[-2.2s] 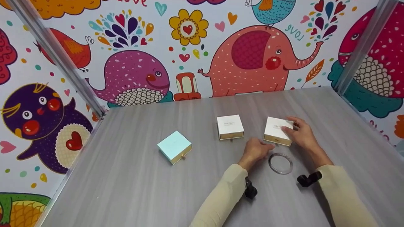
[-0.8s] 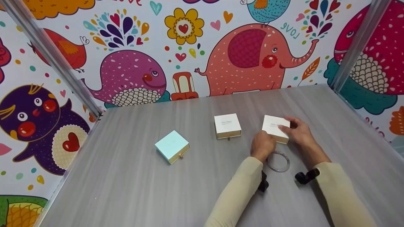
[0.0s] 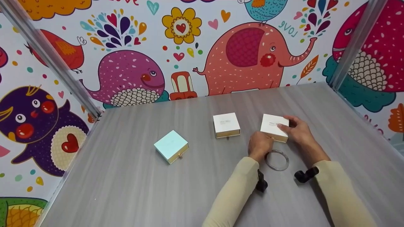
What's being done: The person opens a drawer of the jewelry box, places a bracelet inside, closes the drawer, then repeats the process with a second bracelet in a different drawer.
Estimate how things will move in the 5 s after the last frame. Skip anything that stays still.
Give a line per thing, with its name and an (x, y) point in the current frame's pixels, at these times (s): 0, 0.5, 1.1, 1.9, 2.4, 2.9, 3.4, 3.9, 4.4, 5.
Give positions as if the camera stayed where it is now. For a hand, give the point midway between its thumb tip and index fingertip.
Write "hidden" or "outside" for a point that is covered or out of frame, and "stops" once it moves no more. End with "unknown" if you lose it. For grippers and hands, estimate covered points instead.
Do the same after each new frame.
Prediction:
left hand: (270, 145) (270, 148) (268, 148) (270, 152) (269, 153) (270, 156) (270, 158) (269, 160) stops

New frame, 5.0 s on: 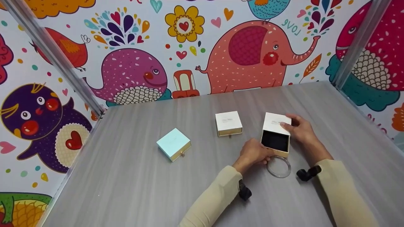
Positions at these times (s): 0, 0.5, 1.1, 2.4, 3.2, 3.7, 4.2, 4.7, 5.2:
translucent bangle bracelet: (278, 166) (278, 166) (279, 167) (280, 166) (279, 153) (277, 148) (275, 143) stops
left hand: (271, 160) (271, 162) (272, 165) (270, 162) (270, 150) (264, 148) (265, 142) stops

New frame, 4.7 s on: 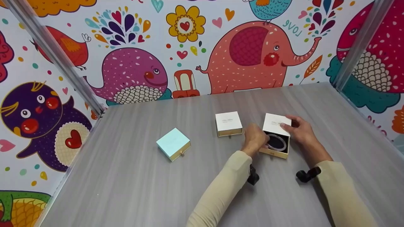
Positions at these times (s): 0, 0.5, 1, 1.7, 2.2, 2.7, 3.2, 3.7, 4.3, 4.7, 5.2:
left hand: (265, 141) (264, 140) (265, 139) (268, 142) (275, 141) (276, 150) (272, 158) stops

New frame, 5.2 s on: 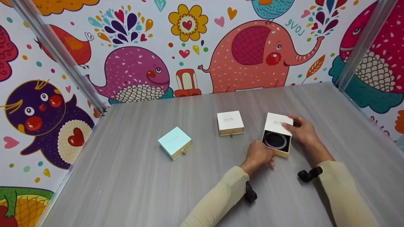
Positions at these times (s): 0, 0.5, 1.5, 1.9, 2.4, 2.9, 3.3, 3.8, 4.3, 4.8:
left hand: (273, 158) (273, 157) (274, 154) (274, 153) (274, 151) (274, 149) (275, 148) stops

